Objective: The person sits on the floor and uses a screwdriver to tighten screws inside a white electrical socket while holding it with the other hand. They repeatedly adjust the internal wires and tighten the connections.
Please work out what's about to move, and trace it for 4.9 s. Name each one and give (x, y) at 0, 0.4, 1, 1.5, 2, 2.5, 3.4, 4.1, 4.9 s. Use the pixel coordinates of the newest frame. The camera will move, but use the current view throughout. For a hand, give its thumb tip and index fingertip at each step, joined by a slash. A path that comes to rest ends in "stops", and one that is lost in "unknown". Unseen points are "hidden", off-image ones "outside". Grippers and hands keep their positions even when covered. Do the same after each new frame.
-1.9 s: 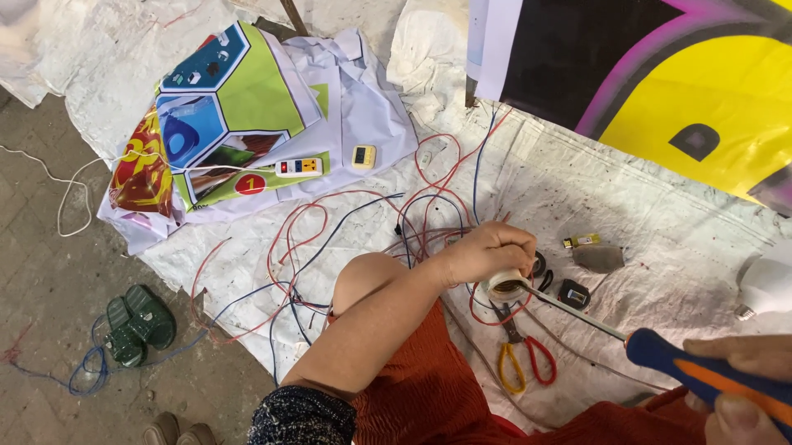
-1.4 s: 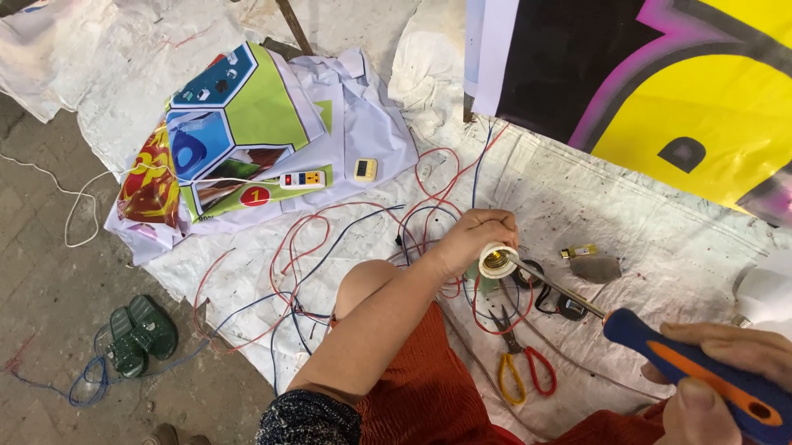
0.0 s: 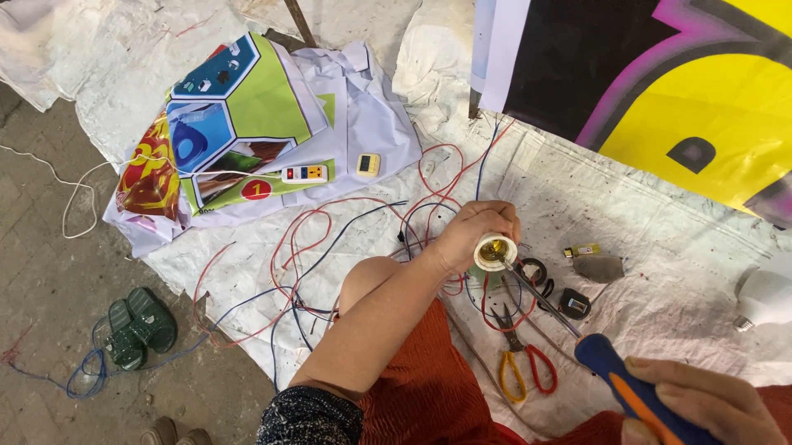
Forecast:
white lamp socket: (495, 252) (496, 249) (507, 254) (521, 207) (514, 191) (514, 203) (466, 173) (473, 182) (398, 152)
blue and orange screwdriver: (600, 357) (594, 358) (614, 356) (678, 337) (593, 279) (571, 276) (641, 355) (627, 382) (627, 382)
small white socket cap: (530, 271) (530, 271) (530, 271) (530, 271) (530, 271) (530, 271) (530, 271) (522, 292) (514, 317)
red socket wire: (502, 329) (502, 331) (500, 330) (491, 289) (514, 277) (534, 248) (496, 253) (508, 253) (461, 242)
left hand: (504, 224)/(504, 232) (503, 221)/(503, 227) (517, 224)/(516, 232) (503, 204)/(517, 191) (502, 202)/(503, 186) (511, 220)/(516, 183) (450, 181)/(462, 163) (461, 200)/(476, 166) (391, 176)/(405, 135)
right hand: (643, 428)/(672, 400) (616, 441)/(660, 407) (639, 417)/(705, 395) (753, 383)/(741, 366) (562, 278)/(569, 265) (543, 255)/(542, 274) (593, 344)/(594, 344) (530, 282)/(541, 275) (525, 310)/(514, 312)

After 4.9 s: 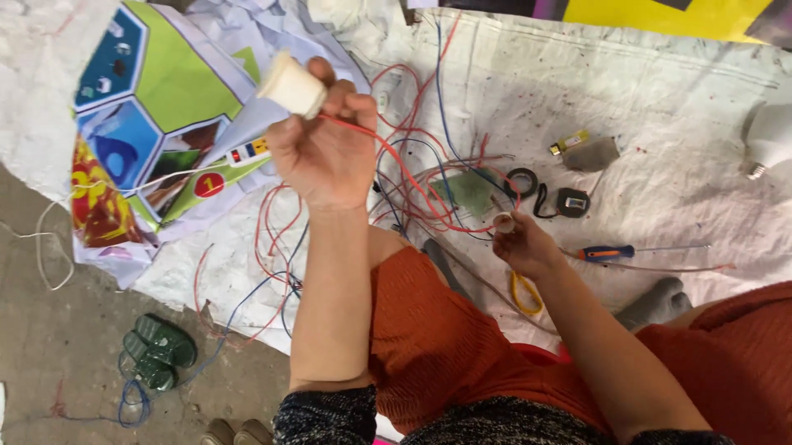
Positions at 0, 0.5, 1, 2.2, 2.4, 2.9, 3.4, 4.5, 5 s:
white lamp socket: (293, 87) (381, 99) (500, 151) (525, 178) (525, 179) (522, 192) (532, 211) (535, 210) (532, 221)
small white socket cap: (504, 224) (474, 209) (543, 174) (543, 181) (543, 185) hidden hidden hidden hidden
red socket wire: (406, 173) (444, 166) (593, 197) (614, 243) (608, 242) (595, 239) (583, 237) hidden (583, 246)
left hand: (296, 119)/(296, 60) (389, 124)/(376, 56) (526, 181)/(503, 110) (547, 206)/(542, 138) (552, 213)/(554, 141) (525, 215)/(548, 139) (518, 235)/(565, 171) (551, 241)/(559, 191) (542, 251)/(551, 192)
right hand: (515, 212)/(504, 217) (500, 199)/(480, 197) (555, 185)/(553, 148) (576, 167)/(521, 177) (591, 167)/(514, 185) (565, 174)/(522, 195) (549, 184)/(519, 193) (571, 180)/(520, 196) (549, 186)/(508, 195)

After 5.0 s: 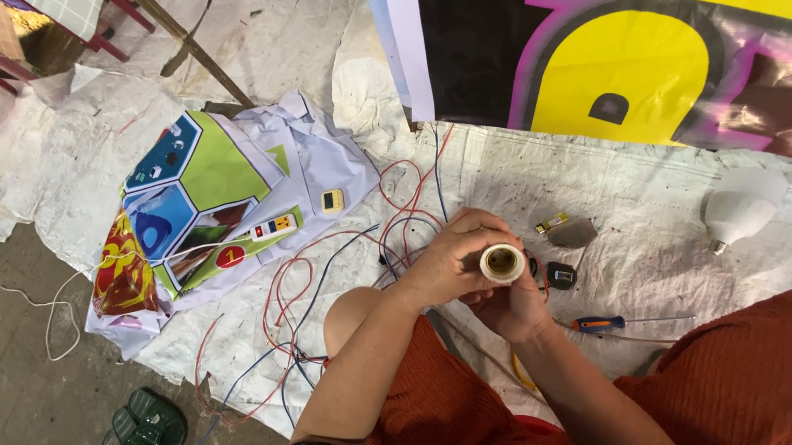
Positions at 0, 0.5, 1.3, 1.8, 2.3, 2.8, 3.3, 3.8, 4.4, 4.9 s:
white lamp socket: (501, 262) (497, 262) (380, 187) (448, 213) (435, 197) (436, 189) (435, 194) (443, 203) stops
blue and orange screwdriver: (620, 323) (620, 323) (625, 318) (580, 252) (685, 206) (530, 251) (562, 240) (535, 251) (529, 254) (544, 259)
red socket wire: (546, 287) (507, 274) (449, 255) (449, 291) (441, 292) (455, 297) stops
left hand: (511, 286)/(513, 240) (510, 288)/(512, 244) (418, 206)/(392, 161) (473, 223)/(464, 198) (459, 211)/(447, 188) (461, 206)/(451, 182) (464, 205)/(456, 191) (464, 219)/(459, 197) (463, 222)/(460, 198) (467, 221)/(465, 196)
right hand: (517, 244)/(486, 252) (518, 248)/(501, 265) (583, 296)/(587, 287) (577, 259)/(588, 247) (737, 222)/(717, 186) (566, 306)/(608, 280) (611, 284)/(671, 254) (563, 305)/(632, 280) (557, 308)/(612, 276) (575, 317)/(639, 284)

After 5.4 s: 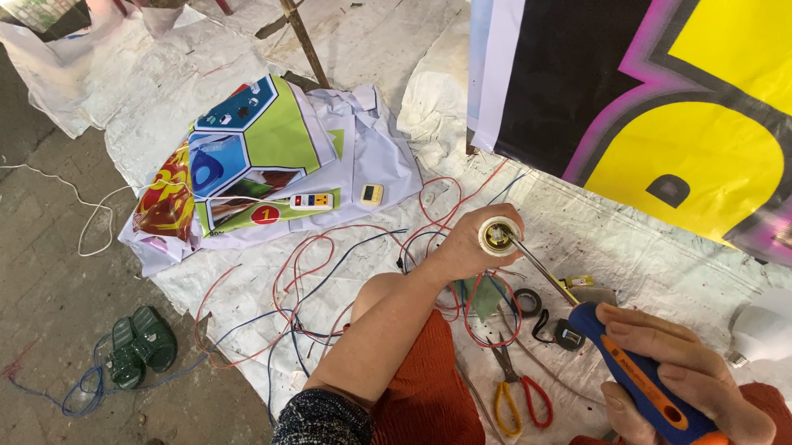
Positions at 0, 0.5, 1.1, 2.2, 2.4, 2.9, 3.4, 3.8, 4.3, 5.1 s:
white lamp socket: (499, 236) (500, 234) (499, 228) (500, 228) (506, 225) (512, 217) (510, 215) (515, 224) (513, 220) (518, 226)
blue and orange screwdriver: (589, 321) (586, 323) (576, 322) (554, 328) (550, 328) (543, 324) (540, 316) (557, 317) (603, 327) (597, 324)
left hand: (514, 261)/(516, 238) (511, 262)/(518, 236) (512, 258)/(518, 235) (521, 253)/(516, 233) (523, 249)/(521, 226) (532, 236)/(525, 218) (527, 232)/(521, 217) (529, 243)/(528, 224) (527, 243)/(528, 223) (527, 252)/(530, 230)
right hand: (598, 387)/(687, 385) (600, 383)/(662, 359) (582, 389)/(653, 376) (569, 416)/(592, 405) (591, 395)/(565, 359) (555, 396)/(568, 395) (553, 401)/(564, 382) (542, 388)/(590, 378) (608, 404)/(681, 392) (603, 395)/(672, 386)

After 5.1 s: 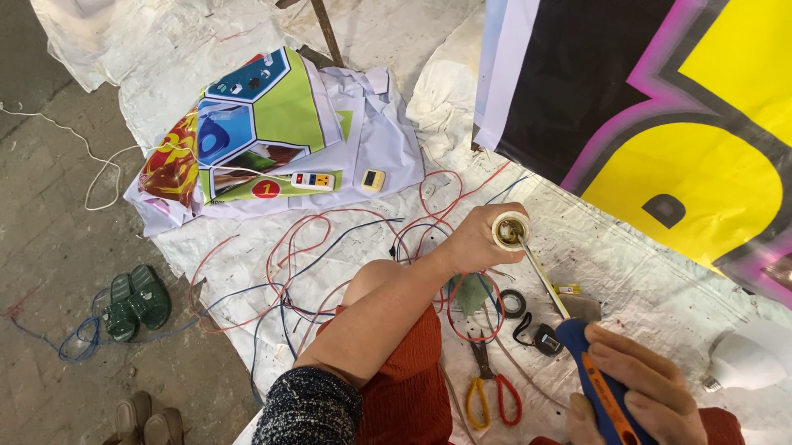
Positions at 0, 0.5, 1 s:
blue and orange screwdriver: (574, 335) (599, 336) (574, 336)
right hand: (572, 405)/(638, 404) (615, 389)/(668, 361) (575, 404)/(638, 401)

